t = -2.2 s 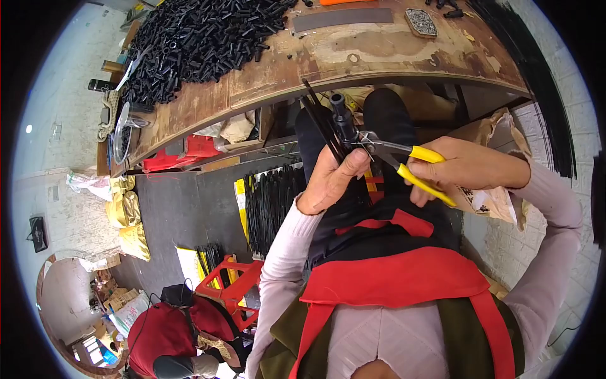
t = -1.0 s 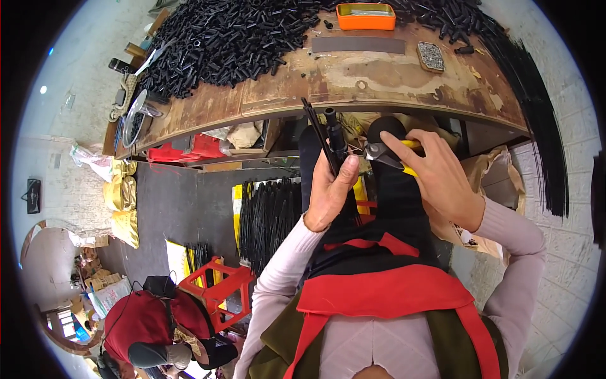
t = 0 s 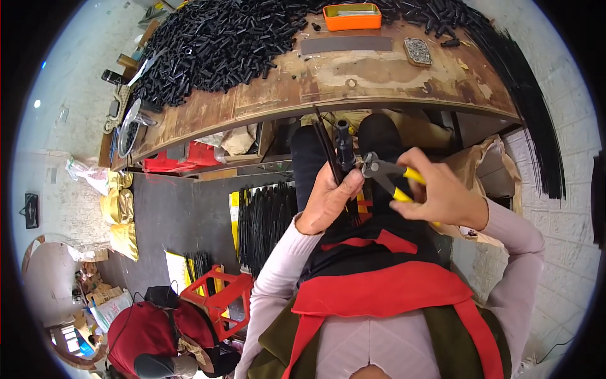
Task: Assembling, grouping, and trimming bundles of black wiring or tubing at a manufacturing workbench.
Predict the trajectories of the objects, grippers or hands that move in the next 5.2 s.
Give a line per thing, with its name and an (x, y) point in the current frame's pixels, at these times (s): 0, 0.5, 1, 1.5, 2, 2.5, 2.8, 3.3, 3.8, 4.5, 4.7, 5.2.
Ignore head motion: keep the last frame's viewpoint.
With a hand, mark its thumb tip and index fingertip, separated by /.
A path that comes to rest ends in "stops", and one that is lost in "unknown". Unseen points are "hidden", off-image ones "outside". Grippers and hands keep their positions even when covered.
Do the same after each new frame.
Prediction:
yellow-handled end-cutting pliers: (396, 179) (399, 186) (400, 184) (394, 190) (390, 174) (391, 185) (392, 181) (390, 179) (414, 104) (426, 26) (426, 28) (387, 116)
bundle of black umbrella ribs: (341, 169) (345, 168) (343, 165) (337, 166) (333, 162) (339, 166) (338, 164) (337, 163) (321, 134) (337, 131) (328, 149) (323, 161)
left hand: (361, 177)/(359, 175) (366, 174)/(366, 169) (366, 169)/(366, 151) (365, 181)/(369, 164) (362, 176)/(366, 161) (365, 178)/(361, 165) (364, 180)/(359, 166) (361, 176)/(354, 166) (338, 144)/(342, 127) (350, 129)/(361, 127) (341, 149)/(354, 140) (323, 162)/(343, 138)
right hand: (400, 209)/(400, 170) (406, 212)/(402, 185) (406, 217)/(399, 192) (406, 219)/(394, 196) (402, 189)/(401, 168) (396, 195)/(392, 203) (400, 193)/(402, 198) (394, 189)/(400, 201) (419, 107)/(418, 94) (419, 41)/(425, 46) (418, 33)/(417, 35) (360, 155)/(362, 147)

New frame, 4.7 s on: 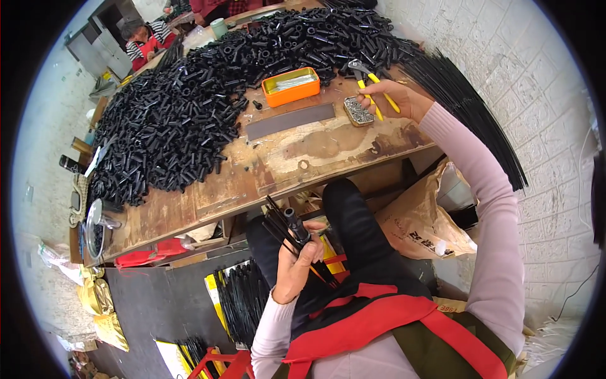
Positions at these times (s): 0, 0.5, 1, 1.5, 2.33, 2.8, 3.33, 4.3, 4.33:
yellow-handled end-cutting pliers: (367, 81) (351, 220) (370, 248) (358, 245) (342, 226) (355, 261) (357, 266) (322, 155) (321, 155)
bundle of black umbrella ribs: (300, 243) (300, 258) (315, 265) (311, 262) (302, 257) (305, 257) (304, 263) (245, 229) (235, 233)
left hand: (314, 243)/(321, 225) (302, 262)/(312, 229) (317, 271)/(333, 238) (314, 267)/(331, 235) (301, 259)/(319, 219) (298, 259)/(323, 245) (297, 266)/(323, 250) (224, 202)/(241, 198) (204, 209)/(224, 203)
right hand: (361, 90)/(360, 92) (334, 247)/(333, 238) (341, 256)/(341, 248) (336, 254)/(336, 244) (325, 247)/(329, 232) (366, 264)/(359, 258) (366, 267)/(376, 269) (326, 182)/(325, 159) (325, 189)/(325, 168)

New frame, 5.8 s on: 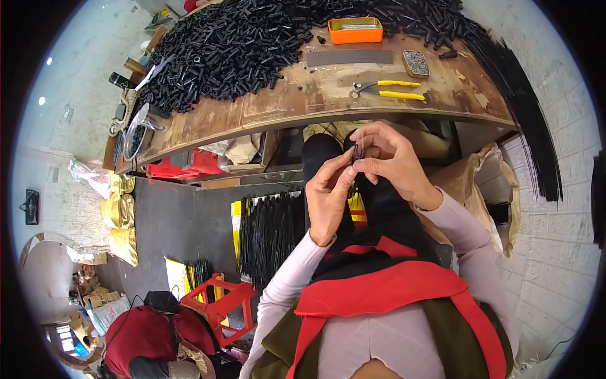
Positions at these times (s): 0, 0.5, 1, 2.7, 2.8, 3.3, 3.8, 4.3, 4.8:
bundle of black umbrella ribs: (355, 171) (369, 174) (373, 186) (367, 145) (365, 147) (376, 172) (379, 195) stops
black plastic notch cap: hidden hidden hidden (391, 38) (390, 38) (389, 127) (399, 149) (393, 149) (385, 148)
left hand: (350, 169)/(349, 154) (374, 169)/(361, 165) (373, 173)/(371, 167) (370, 135)/(363, 131) (370, 136)/(364, 131) (387, 162)/(392, 141) (393, 171)/(397, 156) (393, 168)/(394, 157) (385, 163)/(383, 159)
right hand: (358, 169)/(355, 142) (374, 164)/(383, 153) (378, 184)/(390, 168) (393, 43)/(392, 38) (393, 42)/(393, 37) (394, 129)/(383, 128) (411, 151)/(397, 141) (404, 148)/(396, 141) (398, 150)/(392, 139)

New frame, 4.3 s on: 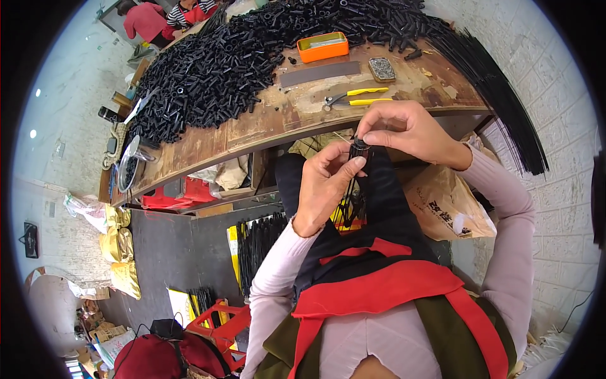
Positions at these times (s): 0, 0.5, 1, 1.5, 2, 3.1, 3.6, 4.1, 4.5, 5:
yellow-handled end-cutting pliers: (352, 98) (352, 98) (352, 98) (352, 98) (352, 98) (352, 98) (352, 98) (352, 107) (354, 106) (368, 174)
bundle of black umbrella ribs: (352, 186) (352, 185) (384, 175) (405, 170) (360, 163) (316, 161) (317, 160) (318, 156) (333, 165) (340, 191)
black plastic notch cap: (360, 143) (352, 143) (397, 142) (414, 143) (350, 126) (296, 117) (288, 119) (307, 139) (327, 148) (336, 172)
left hand: (364, 161)/(364, 152) (356, 159)/(353, 155) (391, 153)/(394, 148) (409, 151)/(407, 147) (363, 142)/(347, 126) (306, 122)/(297, 105) (300, 120)/(291, 103) (320, 142)/(323, 142) (337, 149)/(335, 149) (343, 177)/(340, 168)
right hand: (369, 141)/(362, 136) (363, 143)/(357, 135) (404, 152)/(405, 137) (420, 153)/(422, 138) (379, 127)/(378, 101) (312, 166)/(316, 164) (317, 160)/(324, 157) (363, 121)/(361, 99) (349, 136)/(347, 125) (367, 171)/(357, 161)

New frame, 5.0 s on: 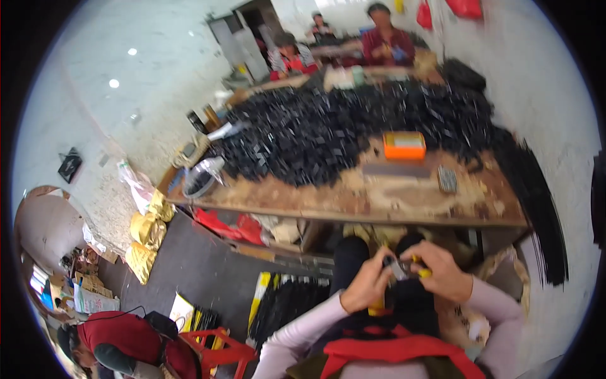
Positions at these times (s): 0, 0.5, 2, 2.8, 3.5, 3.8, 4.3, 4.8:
yellow-handled end-cutting pliers: (414, 270) (412, 264) (423, 265) (416, 268) (413, 276) (426, 241) (447, 168) (453, 159)
bundle of black umbrella ribs: (386, 278) (375, 277) (388, 274) (386, 277) (379, 280) (359, 250) (389, 236) (376, 267)
black plastic notch cap: (388, 262) (370, 257) (385, 258) (383, 257) (378, 265) (352, 235) (385, 226) (376, 248)
left hand: (392, 266)/(392, 259) (383, 260)/(385, 245) (402, 268)/(403, 254) (399, 267)/(402, 251) (392, 274)/(385, 267) (368, 240)/(370, 232) (386, 226)/(394, 217) (372, 251)/(386, 242)
right hand: (413, 267)/(408, 258) (421, 270)/(409, 249) (434, 271)/(436, 246) (421, 284)/(418, 269) (413, 288)/(421, 294) (431, 246)/(430, 236) (451, 176)/(451, 169) (450, 170)/(454, 167)

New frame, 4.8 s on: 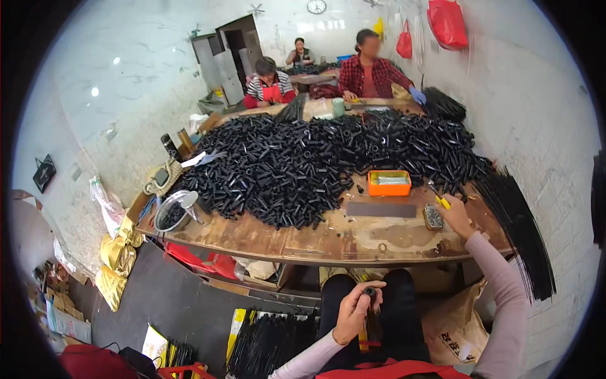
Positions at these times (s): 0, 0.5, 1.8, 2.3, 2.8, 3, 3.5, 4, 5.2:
yellow-handled end-cutting pliers: (439, 197) (405, 267) (425, 276) (412, 290) (411, 290) (406, 279) (409, 310) (409, 314) (404, 232)
bundle of black umbrella ribs: (371, 311) (364, 312) (374, 319) (373, 324) (375, 319) (370, 316) (377, 314) (375, 319) hidden
left hand: (368, 296)/(380, 285) (356, 286)/(374, 273) (369, 295)/(387, 286) (371, 300)/(389, 286) (375, 299)/(389, 282) (366, 294)/(383, 278) (374, 292)/(387, 299) (374, 301)/(385, 305) (255, 329)/(250, 326)
right hand: (436, 207)/(439, 204) (383, 283)/(379, 281) (400, 293)/(401, 288) (392, 303)/(388, 302) (388, 303)/(391, 297) (397, 297)/(400, 293) (409, 316)/(399, 308) (410, 325)/(415, 334) (412, 245)/(407, 234)

